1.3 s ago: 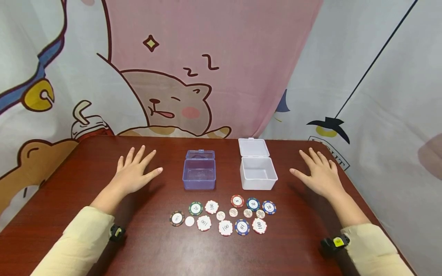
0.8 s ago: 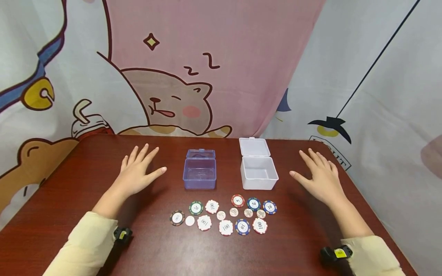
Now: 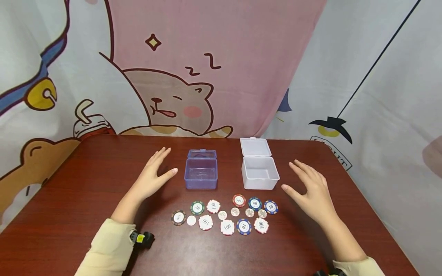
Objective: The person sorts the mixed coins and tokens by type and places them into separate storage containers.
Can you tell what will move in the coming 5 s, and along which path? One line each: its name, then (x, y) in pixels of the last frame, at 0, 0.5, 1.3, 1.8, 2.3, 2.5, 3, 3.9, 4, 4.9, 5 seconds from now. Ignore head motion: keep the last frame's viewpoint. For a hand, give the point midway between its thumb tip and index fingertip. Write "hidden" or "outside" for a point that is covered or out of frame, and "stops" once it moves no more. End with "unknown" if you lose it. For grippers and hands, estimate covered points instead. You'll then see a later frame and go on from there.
silver coin: (262, 214) (262, 214) (262, 214) (262, 214) (262, 214) (262, 214) (264, 214) (258, 214) (255, 213) (232, 195) (229, 193)
left hand: (178, 160) (182, 162) (190, 167) (191, 168) stops
right hand: (291, 176) (282, 191) (271, 209) (267, 214) (267, 215) (267, 215) (270, 213) (265, 211) (263, 211) (241, 195) (238, 193)

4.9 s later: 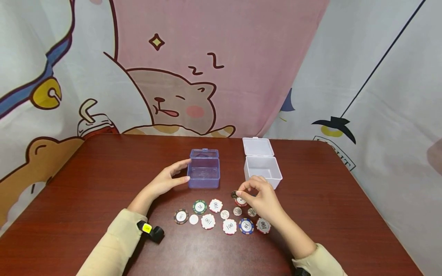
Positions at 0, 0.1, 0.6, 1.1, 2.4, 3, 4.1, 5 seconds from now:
silver coin: (234, 195) (231, 192) (221, 180) (214, 169) (209, 167) (211, 178) stops
right hand: (243, 195) (240, 193) (230, 179) (222, 168) (216, 166) (216, 165) (201, 200) (196, 219)

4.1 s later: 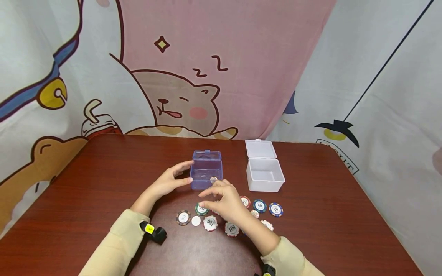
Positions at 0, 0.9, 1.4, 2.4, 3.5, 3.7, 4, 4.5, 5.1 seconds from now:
silver coin: (196, 221) (196, 221) (195, 221) (196, 223) (208, 197) (211, 189) (211, 181) (213, 170) (213, 168)
right hand: (204, 201) (198, 221) (198, 223) (201, 220) (214, 194) (217, 187) (219, 178) (220, 168) (220, 166)

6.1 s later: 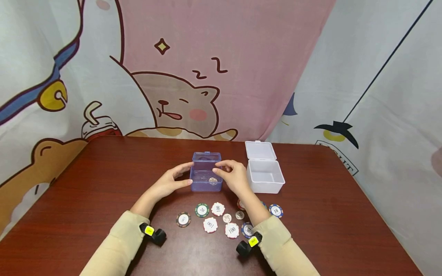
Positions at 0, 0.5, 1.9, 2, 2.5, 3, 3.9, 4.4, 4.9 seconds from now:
silver coin: (227, 219) (227, 219) (227, 219) (227, 219) (227, 219) (228, 218) (228, 215) (225, 203) (221, 186)
right hand: (219, 168) (221, 174) (232, 212) (232, 213) (230, 218) (232, 219) (234, 212) (231, 201) (228, 185)

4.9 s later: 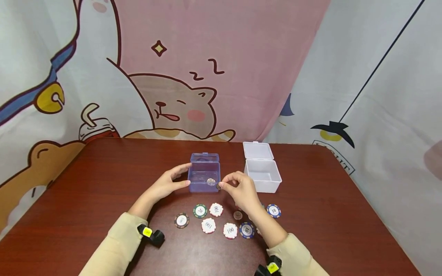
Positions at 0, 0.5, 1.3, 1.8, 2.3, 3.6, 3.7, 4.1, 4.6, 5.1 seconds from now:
silver coin: (219, 186) (213, 176) (212, 169) (211, 170) (213, 174) stops
right hand: (226, 185) (220, 174) (218, 167) (218, 166) (217, 165) (224, 188) (227, 191) (233, 201) (239, 210) (241, 215)

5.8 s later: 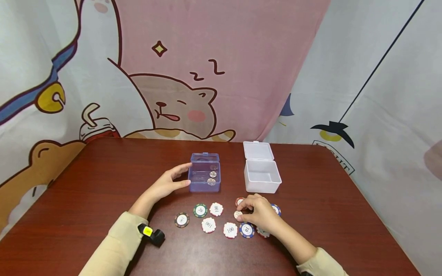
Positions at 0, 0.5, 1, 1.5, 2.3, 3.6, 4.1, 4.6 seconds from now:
silver coin: (238, 215) (237, 215) (232, 210) (222, 199) (213, 177) (212, 171) (211, 180) (211, 180)
right hand: (241, 216) (242, 214) (238, 209) (230, 198) (221, 177) (217, 169) (215, 167) (214, 173)

